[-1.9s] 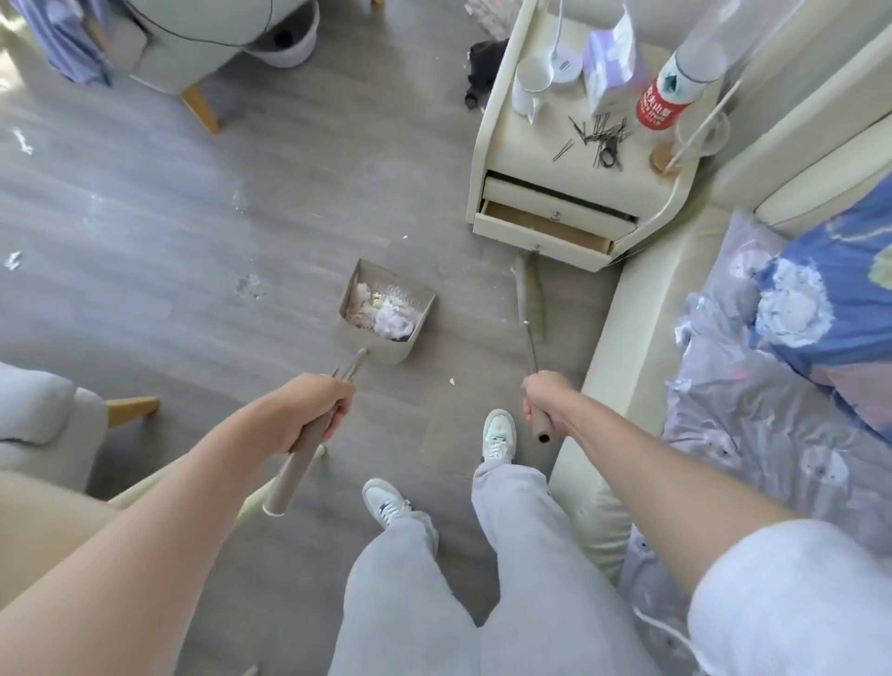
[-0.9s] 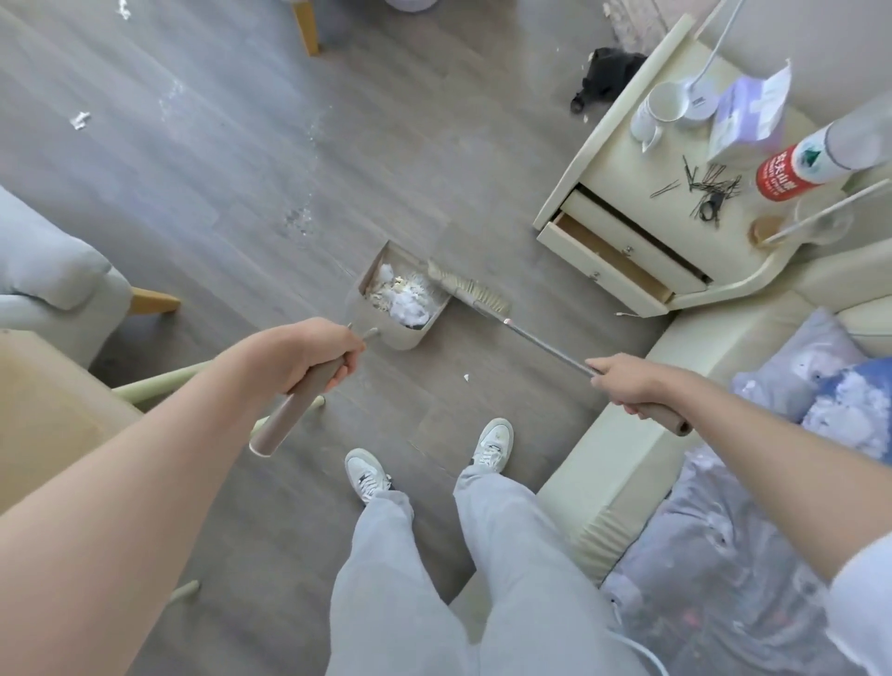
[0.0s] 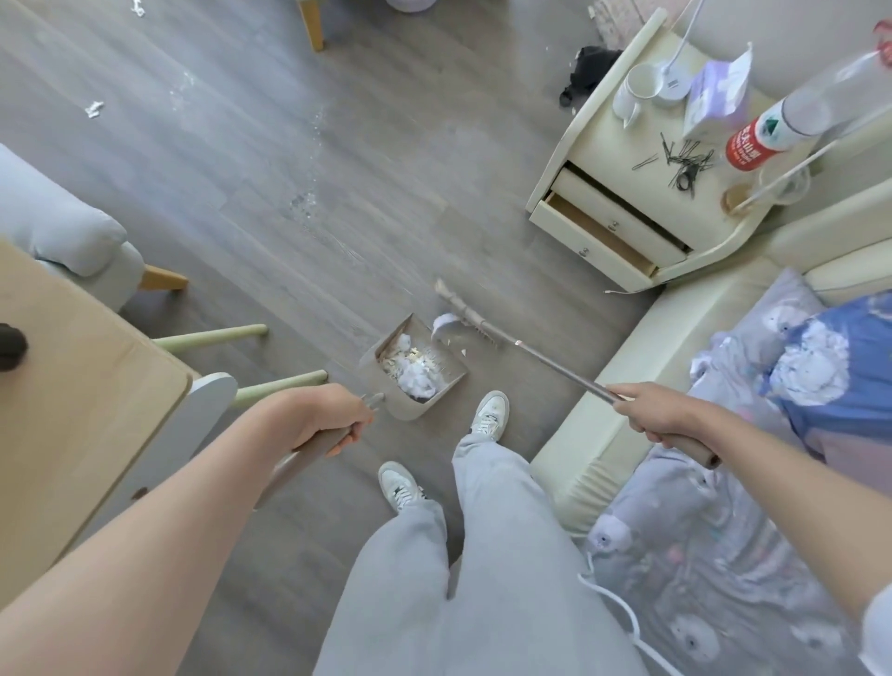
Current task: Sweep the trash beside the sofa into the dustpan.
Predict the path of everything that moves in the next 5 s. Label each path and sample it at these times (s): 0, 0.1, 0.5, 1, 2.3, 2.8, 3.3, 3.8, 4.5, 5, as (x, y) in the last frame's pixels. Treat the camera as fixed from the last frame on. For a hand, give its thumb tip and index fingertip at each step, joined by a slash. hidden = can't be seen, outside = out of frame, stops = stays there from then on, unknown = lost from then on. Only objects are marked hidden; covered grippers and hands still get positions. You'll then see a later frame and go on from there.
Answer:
long-handled beige broom: (544, 358) (549, 351) (485, 414) (493, 407) (440, 413) (487, 284) outside outside outside outside
long-handled beige dustpan: (410, 376) (405, 387) (387, 418) (378, 425) (344, 432) (412, 297) outside outside outside outside
long white tissue strip: (445, 322) (460, 294) (396, 369) (399, 354) hidden (395, 217) outside outside outside outside
left hand: (354, 428)/(361, 433) (354, 442)/(361, 448) (349, 460)/(354, 462) (337, 470)/(349, 468) (305, 491)/(321, 488) (373, 320)/(392, 315) outside outside outside outside
right hand: (624, 405)/(602, 394) (618, 406)/(597, 394) (566, 468)/(551, 455) (574, 467)/(561, 445) (496, 470)/(486, 474) (550, 330)/(541, 322) (565, 22)/(566, 43) outside outside outside

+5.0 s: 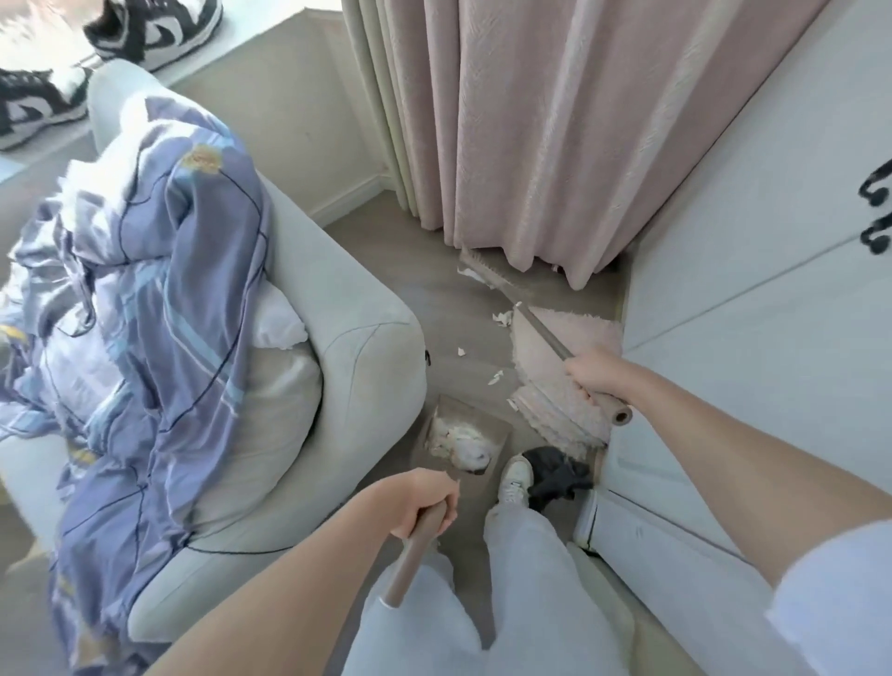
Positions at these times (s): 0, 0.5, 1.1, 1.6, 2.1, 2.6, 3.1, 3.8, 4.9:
long-handled beige broom: (527, 314) (503, 332) (501, 354) (513, 345) (515, 374) (504, 259) (489, 388) (491, 534) (505, 612)
long-handled beige dustpan: (457, 453) (463, 405) (466, 404) (466, 404) (466, 410) (466, 401) (452, 415) (401, 600) (412, 644)
long white tissue strip: (471, 275) hidden hidden hidden hidden hidden (434, 322) (429, 458) (428, 535)
left hand: (447, 513)/(453, 505) (469, 445)/(470, 438) (458, 436)/(469, 429) (457, 439)/(468, 431) (456, 439)/(467, 431) (457, 426)/(467, 420) (444, 450)/(454, 443) (385, 646)/(400, 624) outside
right hand: (575, 371)/(571, 380) (537, 369)/(530, 377) (542, 383)/(529, 387) (561, 374)/(548, 379) (561, 412)/(550, 417) (549, 291)/(541, 298) (531, 434)/(521, 422) (536, 608)/(539, 563) outside/(555, 646)

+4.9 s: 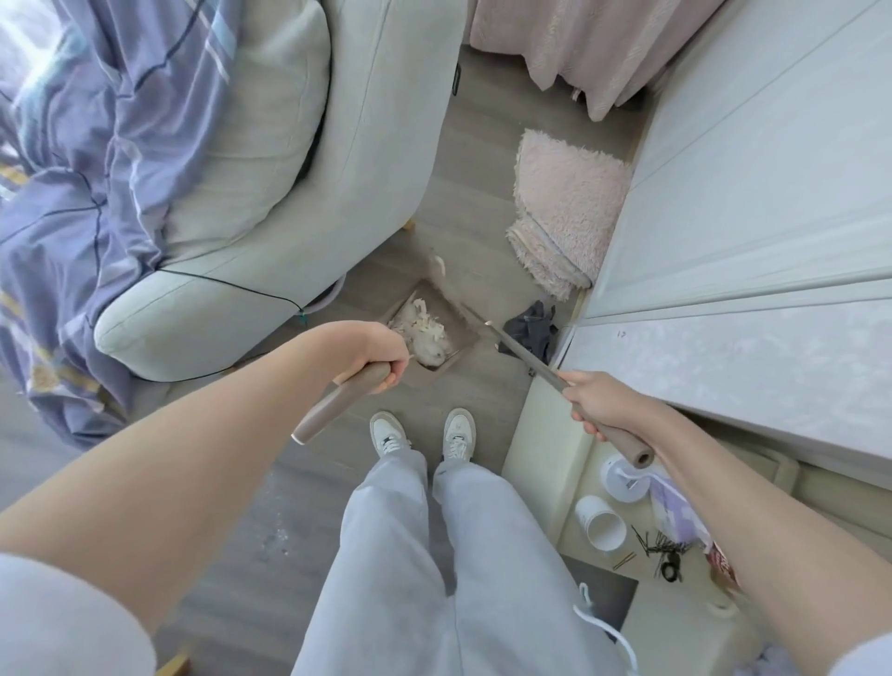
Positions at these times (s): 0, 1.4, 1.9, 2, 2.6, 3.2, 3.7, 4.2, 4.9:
long-handled beige broom: (509, 342) (484, 488) (509, 563) (496, 589) (488, 565) (408, 656) outside (275, 525) outside
long-handled beige dustpan: (422, 339) (393, 519) (367, 641) (368, 630) (343, 641) outside outside outside outside
long white tissue strip: (439, 265) (407, 418) (455, 500) (465, 517) (435, 499) (367, 594) outside (233, 502) outside
left hand: (383, 378)/(399, 371) (362, 560)/(370, 553) outside outside/(335, 669) outside outside outside outside outside
right hand: (568, 394)/(551, 374) (538, 536)/(527, 503) (555, 628)/(537, 611) (533, 632)/(520, 624) (540, 625)/(530, 609) outside outside (310, 524)/(303, 540) (183, 660)/(191, 664)

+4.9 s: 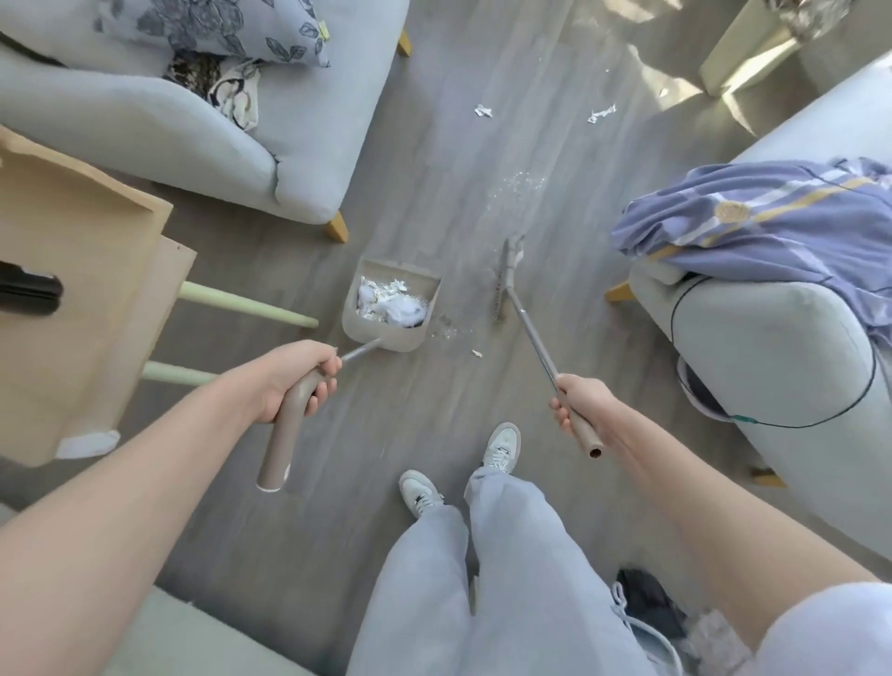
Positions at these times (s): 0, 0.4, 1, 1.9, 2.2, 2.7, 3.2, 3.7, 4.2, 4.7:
long-handled beige broom: (530, 329) (433, 392) (494, 285) (553, 229) (530, 230) (551, 117) (603, 60) (569, 70) (536, 108) (600, 120)
long-handled beige dustpan: (386, 314) (285, 394) (317, 360) (372, 279) (392, 227) (405, 137) (462, 67) (473, 52) (462, 62) (448, 85)
long white tissue strip: (519, 254) (376, 339) (450, 248) (498, 188) (456, 185) (491, 67) outside (529, 2) (501, 36) (575, 53)
left hand: (332, 376)/(335, 367) (248, 457)/(252, 449) (279, 438)/(276, 433) (343, 348)/(341, 339) (363, 293)/(361, 285) (375, 198)/(377, 189) (434, 95)/(436, 105) (445, 81)/(450, 88) (440, 81)/(446, 93) (406, 105)/(413, 119)
right hand: (556, 381)/(552, 388) (500, 420)/(502, 426) (543, 306)/(548, 315) (605, 252)/(606, 266) (598, 238)/(595, 250) (609, 134)/(618, 143) (640, 93)/(629, 104) (612, 106)/(606, 112) (578, 136)/(571, 146) (634, 152)/(625, 162)

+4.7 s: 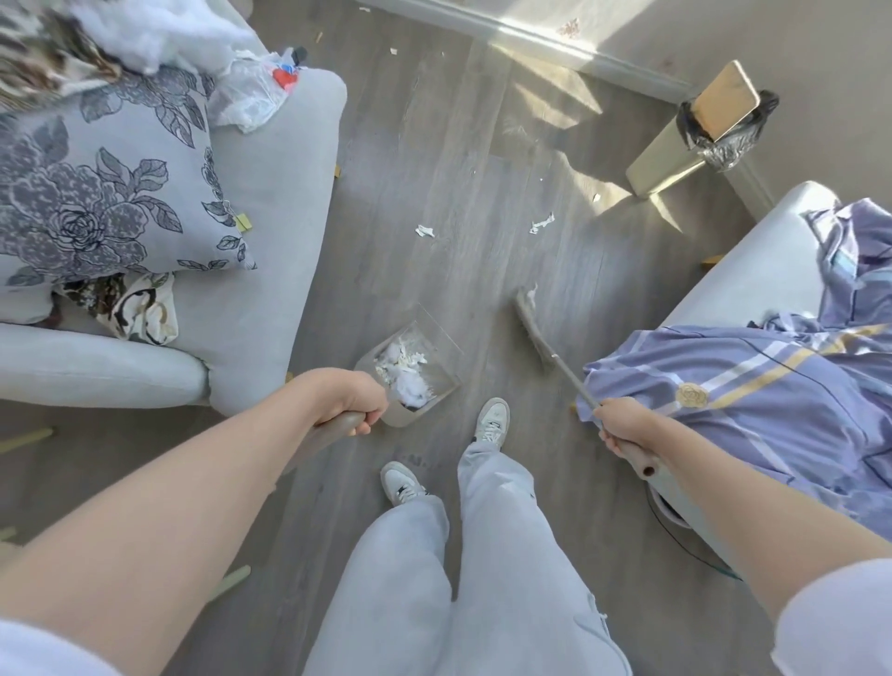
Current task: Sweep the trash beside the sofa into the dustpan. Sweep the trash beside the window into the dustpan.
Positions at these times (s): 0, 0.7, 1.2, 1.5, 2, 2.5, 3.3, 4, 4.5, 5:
long-handled beige broom: (566, 369) (479, 317) (493, 357) (478, 402) (431, 410) (485, 347) (634, 100) (564, 51) (492, 122) (616, 78)
long-handled beige dustpan: (406, 376) (368, 389) (359, 395) (359, 400) (353, 411) (395, 370) (558, 9) outside outside outside
long white tissue strip: (531, 295) (440, 252) (399, 309) (432, 317) (404, 356) hidden hidden outside outside outside
small crumpled white paper scrap: (424, 231) (424, 231) (424, 231) (424, 231) (424, 231) (424, 231) (424, 231) (424, 231) (424, 231) outside
left hand: (363, 418)/(371, 418) (329, 448)/(337, 448) (327, 451)/(336, 450) (327, 470)/(338, 468) (326, 472)/(336, 472) (411, 386)/(390, 420) (539, 31)/(520, 59) outside outside outside
right hand: (606, 414)/(598, 423) (527, 357)/(520, 373) (559, 396)/(549, 405) (527, 444)/(520, 450) (480, 440)/(480, 449) (532, 402)/(525, 417) (658, 168)/(652, 162) (576, 117)/(560, 129) (542, 164)/(545, 160) (664, 115)/(662, 143)

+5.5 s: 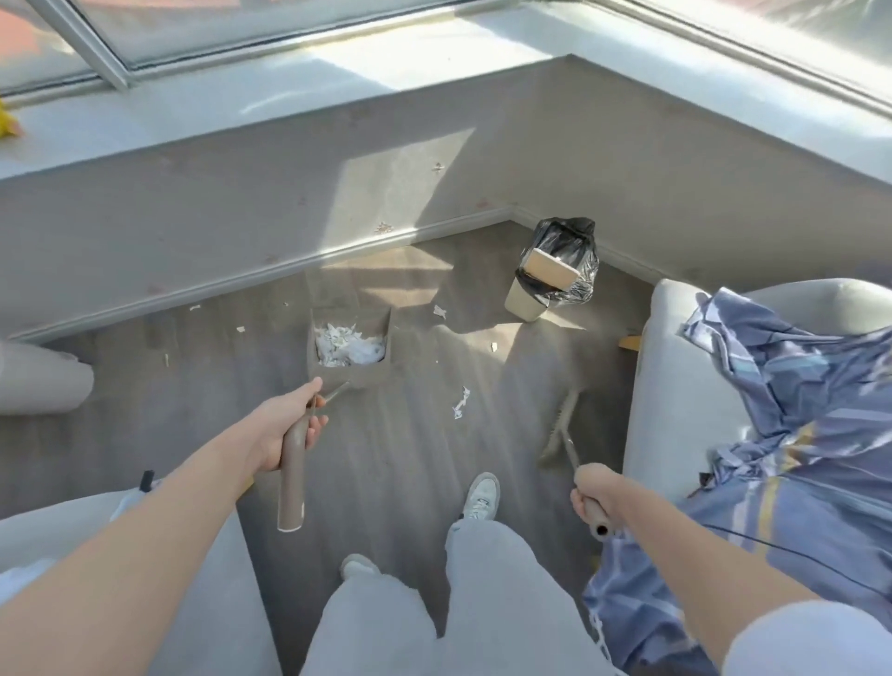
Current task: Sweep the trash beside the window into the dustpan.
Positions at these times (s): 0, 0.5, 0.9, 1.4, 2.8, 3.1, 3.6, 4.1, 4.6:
long-handled beige broom: (570, 449) (424, 359) (451, 324) (347, 266) (54, 341) (117, 324) (85, 317) (47, 355) (146, 319)
long-handled beige dustpan: (348, 354) (292, 305) (240, 261) (189, 247) (34, 376) (36, 371) outside outside outside
long white tissue strip: hidden hidden hidden (292, 280) hidden hidden (249, 324) stops
small crumpled white paper scrap: (439, 311) (439, 311) (439, 311) (311, 280) hidden hidden hidden hidden hidden
thin twisted white paper scrap: (461, 403) (401, 330) (321, 245) hidden hidden hidden hidden hidden hidden
left hand: (327, 382)/(322, 405) (285, 333)/(275, 355) (227, 293)/(220, 313) (174, 288)/(170, 310) (46, 389)/(50, 408) (43, 374)/(43, 391) outside/(6, 383) outside outside
right hand: (584, 485)/(579, 493) (443, 391)/(438, 389) (473, 356)/(465, 357) (391, 302)/(381, 311) (103, 328)/(105, 332) (162, 319)/(160, 322) (132, 301)/(139, 308) (90, 347)/(88, 350) (174, 312)/(185, 314)

